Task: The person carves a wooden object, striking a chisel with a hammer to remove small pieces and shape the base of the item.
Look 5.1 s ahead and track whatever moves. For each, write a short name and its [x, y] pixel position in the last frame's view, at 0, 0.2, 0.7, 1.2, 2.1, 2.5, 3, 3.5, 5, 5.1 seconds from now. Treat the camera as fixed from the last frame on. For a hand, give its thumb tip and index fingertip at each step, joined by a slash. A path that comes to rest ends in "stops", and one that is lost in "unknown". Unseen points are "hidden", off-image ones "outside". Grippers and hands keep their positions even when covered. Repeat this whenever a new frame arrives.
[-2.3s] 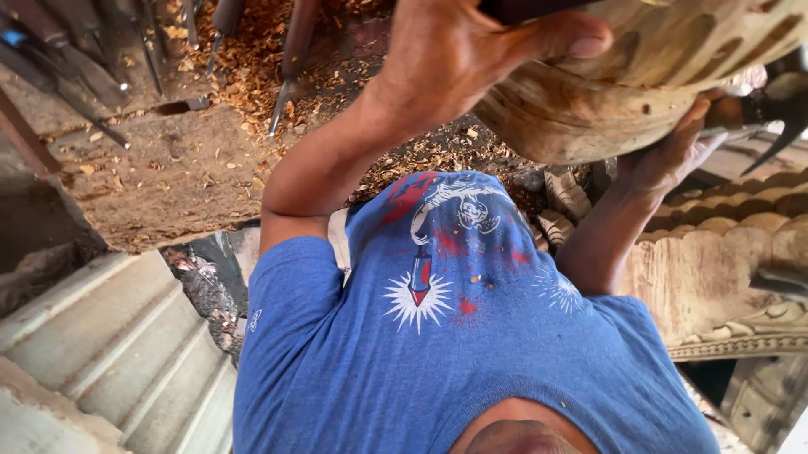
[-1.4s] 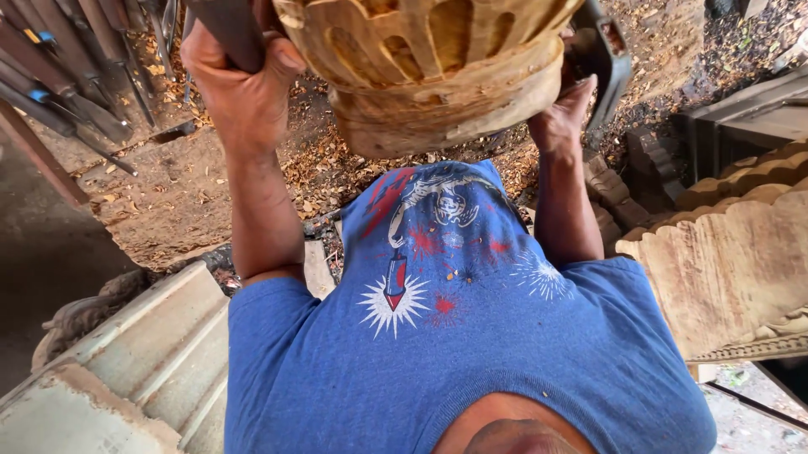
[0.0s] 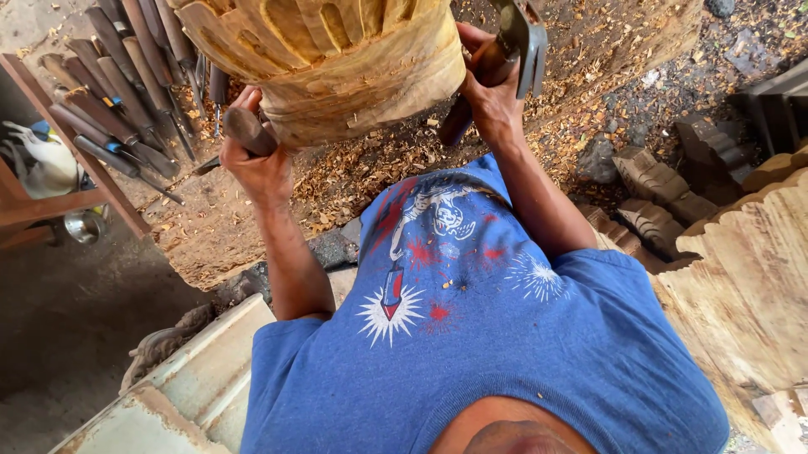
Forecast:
carved fluted wooden piece: [341, 63] [338, 64] [339, 78] [366, 76] [329, 77] stops
wide chisel with thick brown handle: [252, 134] [245, 128] [254, 137] [259, 120] [521, 227] [558, 164] [554, 194] [519, 152] [482, 137] [464, 150]
claw hammer: [499, 57] [509, 71] [509, 81] [525, 83] [562, 90] [671, 131] [749, 152] [741, 184] [646, 159] [608, 153]
left hand: [296, 124]/[261, 94] [291, 124]/[263, 94] [296, 131]/[280, 111] [308, 136]/[294, 108] [504, 215]/[533, 202] [578, 191]/[579, 135] [576, 225]/[562, 154] [543, 189]/[528, 122] [505, 179]/[483, 113] [498, 197]/[475, 125]
right hand: [448, 62]/[456, 26] [453, 89]/[465, 46] [463, 112]/[478, 63] [480, 113]/[499, 65] [521, 90]/[547, 86] [635, 150]/[669, 116] [688, 146]/[766, 158] [689, 150]/[731, 148] [607, 131]/[642, 115] [552, 139]/[584, 122]

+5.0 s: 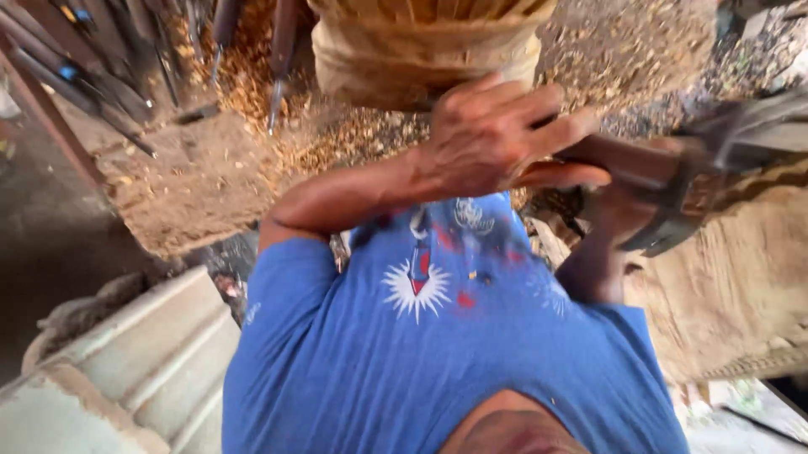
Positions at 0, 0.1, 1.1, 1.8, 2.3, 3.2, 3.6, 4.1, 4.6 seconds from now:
wide chisel with thick brown handle: [574, 145] [556, 155] [345, 119] [548, 173] [552, 134] [547, 126] [535, 137] [477, 158] [295, 77]
claw hammer: [675, 189] [643, 178] [567, 52] [619, 78] [776, 195] [745, 193] [678, 186] [583, 104] [565, 53]
left hand: [586, 190]/[585, 121] [580, 206]/[579, 132] [383, 110]/[345, 70] [559, 195]/[558, 145] [584, 173]/[555, 107] [585, 168]/[553, 105] [576, 178]/[542, 112] [505, 188]/[477, 124] [333, 83]/[318, 80]
right hand: [646, 157]/[676, 148] [592, 156]/[622, 145] [545, 53]/[540, 35] [604, 74]/[607, 65] [715, 159]/[738, 140] [711, 159]/[725, 146] [682, 172]/[694, 166] [554, 131]/[570, 100] [522, 69]/[533, 29]

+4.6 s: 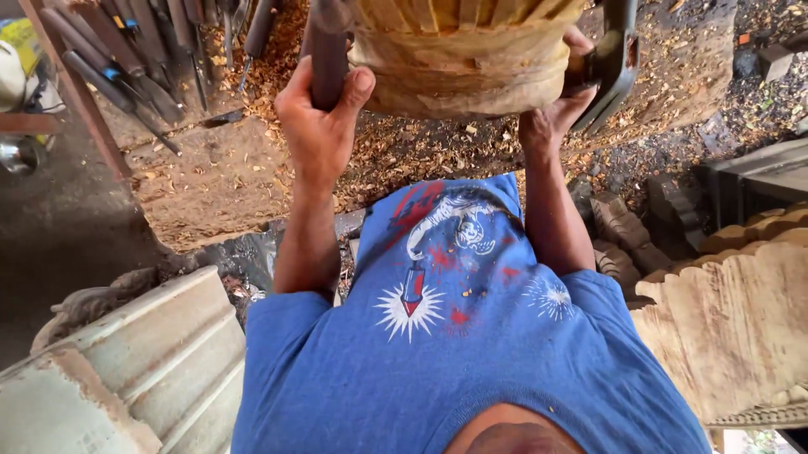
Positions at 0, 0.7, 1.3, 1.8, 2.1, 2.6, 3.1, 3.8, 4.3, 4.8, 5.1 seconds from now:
carved fluted wooden piece: [460, 53] [455, 33] [463, 39] [463, 39] [463, 39] [463, 39] [463, 39] [463, 39] [463, 39] [463, 39] [494, 20]
wide chisel with thick brown handle: [328, 63] [575, 170] [592, 155] [584, 146] [581, 157] [587, 148] [556, 174] [585, 160] [596, 157] [572, 149] [358, 27]
claw hammer: [600, 66] [601, 48] outside [787, 238] [763, 247] [801, 256] [668, 222] [684, 245] [762, 275] [676, 216] [594, 99]
left hand: [367, 73]/[350, 69] [597, 207]/[598, 137] [617, 200]/[611, 124] [611, 188]/[601, 119] [607, 196]/[597, 129] [607, 193]/[592, 129] [588, 217]/[576, 143] [610, 216]/[598, 152] [625, 203]/[603, 131] [604, 201]/[593, 127] [415, 64]/[387, 16]
right hand: [555, 78]/[569, 39] [601, 86]/[632, 69] [795, 201]/[805, 211] [731, 183]/[753, 185] [731, 191]/[745, 195] [707, 194]/[715, 199] [649, 177]/[675, 190] [691, 225]/[709, 216] [710, 218]/[729, 206] [651, 194]/[676, 182] [554, 87]/[574, 58]

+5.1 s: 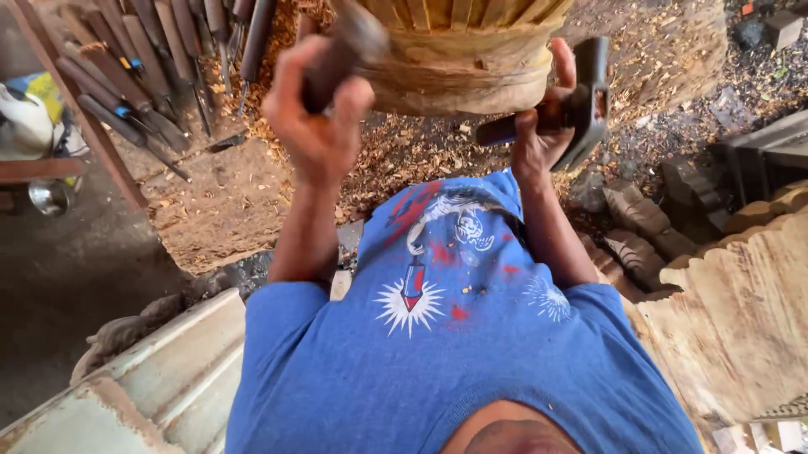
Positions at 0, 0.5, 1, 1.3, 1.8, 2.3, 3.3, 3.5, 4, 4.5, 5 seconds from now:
wide chisel with thick brown handle: [328, 73] [338, 66] [600, 184] [605, 160] [612, 153] [604, 133] [596, 128] [584, 133] [582, 126] [575, 118] [567, 203]
claw hammer: [562, 113] [602, 51] [622, 67] [734, 142] [752, 204] [736, 191] [785, 205] [757, 206] [725, 180] [712, 174] [723, 176]
left hand: [381, 101]/[355, 60] [388, 81]/[353, 69] [617, 222]/[628, 158] [626, 205]/[628, 135] [638, 201]/[632, 133] [644, 170]/[628, 105] [627, 170]/[618, 102] [626, 166]/[616, 98] [625, 158]/[608, 93] [608, 158]/[588, 92] [584, 239]/[584, 173]
right hand: [522, 105]/[539, 78] [565, 55]/[578, 23] [599, 92]/[611, 66] [726, 158]/[717, 123] [739, 190]/[757, 187] [704, 175]/[758, 169] [759, 164]/[806, 162] [747, 167]/[779, 169] [779, 162]/[788, 167] [672, 161]/[717, 150] [676, 181]/[689, 163]

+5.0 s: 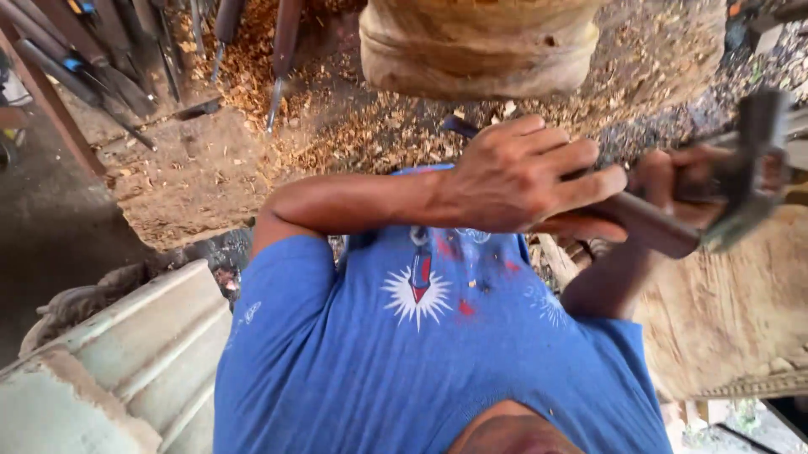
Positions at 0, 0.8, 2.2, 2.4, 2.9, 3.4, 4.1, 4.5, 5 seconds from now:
wide chisel with thick brown handle: [593, 202] [581, 155] [554, 179] [552, 172] [540, 181] [539, 186] [521, 192] [554, 199] [552, 175]
claw hammer: [726, 179] [709, 226] [792, 228] [786, 220] [702, 244] outside [703, 250] [766, 237] outside
left hand: [608, 240]/[616, 172] [621, 193]/[601, 124] [589, 226]/[562, 157] [588, 226]/[564, 157] [580, 231]/[549, 159] [573, 243]/[550, 167] [555, 244]/[530, 170] [585, 260]/[560, 182] [594, 231]/[559, 159]
right hand: [681, 181]/[693, 164] [743, 185]/[747, 196] [783, 206]/[764, 221] [804, 221]/[770, 239] [728, 222]/[705, 231] outside [674, 209]/[697, 215] [702, 185]/[716, 197] outside

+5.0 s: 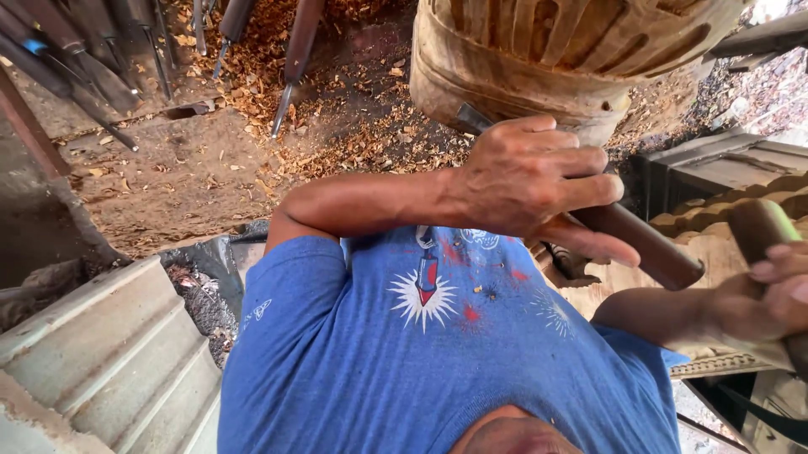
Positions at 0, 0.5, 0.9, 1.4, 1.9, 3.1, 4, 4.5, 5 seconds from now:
wide chisel with thick brown handle: [587, 211] [569, 202] [568, 225] [596, 208] [589, 184] [635, 200] [615, 204] [584, 201] [557, 196]
claw hammer: [783, 277] [722, 266] [761, 284] [770, 311] [715, 259] [710, 278] [700, 278] [726, 275] [621, 256]
left hand: [624, 269]/[597, 197] [610, 251]/[574, 187] [596, 279]/[567, 210] [630, 261]/[593, 193] [631, 233]/[586, 170] [669, 248]/[655, 185] [635, 245]/[622, 181] [607, 247]/[586, 185] [593, 245]/[570, 184]
right hand: [780, 270]/[760, 276] [749, 245]/[735, 252] [751, 242]/[741, 248] [762, 273]/[751, 282] [734, 224]/[728, 222] [708, 248]/[708, 254] [699, 239]/[700, 237] [699, 245]/[696, 234] [626, 224]/[637, 231]

